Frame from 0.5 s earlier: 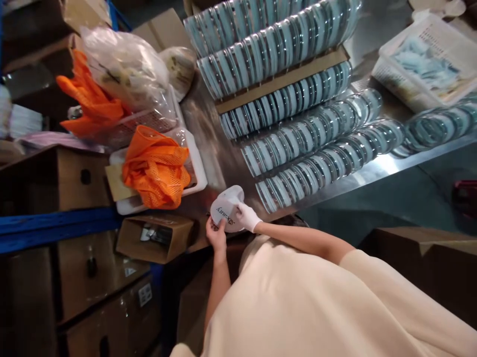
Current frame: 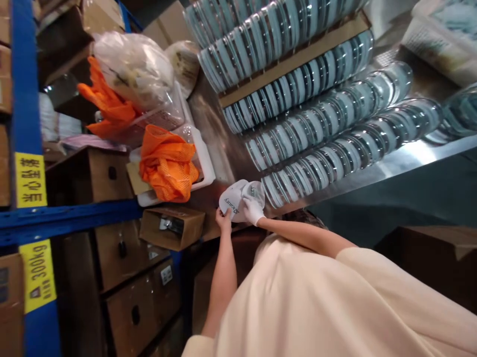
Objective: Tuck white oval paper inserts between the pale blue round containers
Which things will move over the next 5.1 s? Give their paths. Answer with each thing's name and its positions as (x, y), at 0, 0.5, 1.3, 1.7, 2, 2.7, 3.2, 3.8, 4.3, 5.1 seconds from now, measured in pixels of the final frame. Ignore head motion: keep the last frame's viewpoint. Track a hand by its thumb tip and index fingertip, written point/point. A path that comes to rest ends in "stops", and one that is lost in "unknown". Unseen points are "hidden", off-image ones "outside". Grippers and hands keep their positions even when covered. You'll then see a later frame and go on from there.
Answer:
white oval paper insert: (230, 203) (228, 205) (219, 210) (203, 214) (224, 210) (298, 240) (319, 197) (293, 186) hidden hidden
white rounded paper insert: hidden hidden hidden hidden hidden (275, 256) (264, 233) (259, 232) (253, 217) (245, 214)
left hand: (230, 206)/(224, 205) (226, 208)/(221, 207) (217, 212)/(219, 209) (199, 219)/(194, 216) (220, 215)/(219, 208) (298, 236)/(290, 233) (262, 218)/(260, 208) (265, 224)/(275, 213) (262, 211)/(270, 191) (254, 207)/(255, 190)
right hand: (245, 207)/(241, 199) (250, 197)/(256, 187) (244, 200)/(246, 191) (241, 196)/(246, 190) (238, 203)/(237, 198) (302, 223)/(300, 221) (337, 200)/(333, 197) (302, 189)/(303, 190) (292, 189)/(290, 189) (286, 198)/(286, 202)

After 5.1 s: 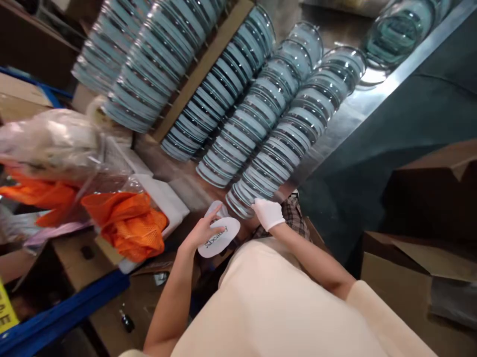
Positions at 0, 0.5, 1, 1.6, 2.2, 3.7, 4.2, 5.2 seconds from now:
white rounded paper insert: (218, 237) (228, 204) (216, 220) (255, 209) (237, 210) hidden hidden hidden
white round paper insert: hidden hidden hidden (235, 240) (243, 224) (247, 221) (227, 218) (224, 223)
row of pale blue round containers: (297, 134) (297, 134) (297, 134) (297, 134) (297, 134) (297, 134) (297, 134) (287, 152)
left hand: (224, 226)/(223, 206) (205, 219)/(206, 198) (203, 224)/(204, 213) (217, 225)/(223, 218) (234, 208)/(234, 215) (232, 208)/(235, 208) (206, 221)/(207, 219) (233, 200)/(233, 198)
right hand: (253, 202)/(257, 205) (237, 210)/(241, 211) unknown

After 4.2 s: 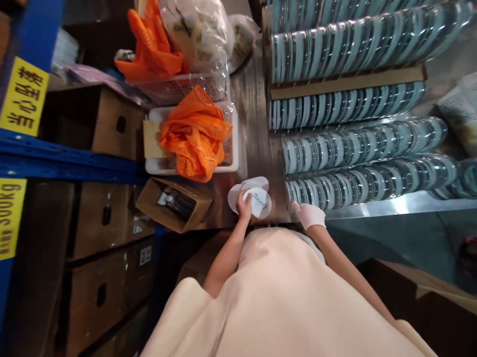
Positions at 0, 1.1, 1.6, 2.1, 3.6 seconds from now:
row of pale blue round containers: (373, 184) (358, 196) (378, 199) (395, 195) hidden
row of pale blue round containers: (365, 145) (365, 145) (365, 145) (381, 145) (359, 154)
left hand: (250, 192)/(249, 190) (285, 194)/(279, 191) (290, 203)/(289, 200) (327, 140)/(315, 133) (351, 105)/(344, 94)
right hand: (294, 202)/(299, 212) (462, 192)/(458, 189) (451, 189)/(437, 190) unknown

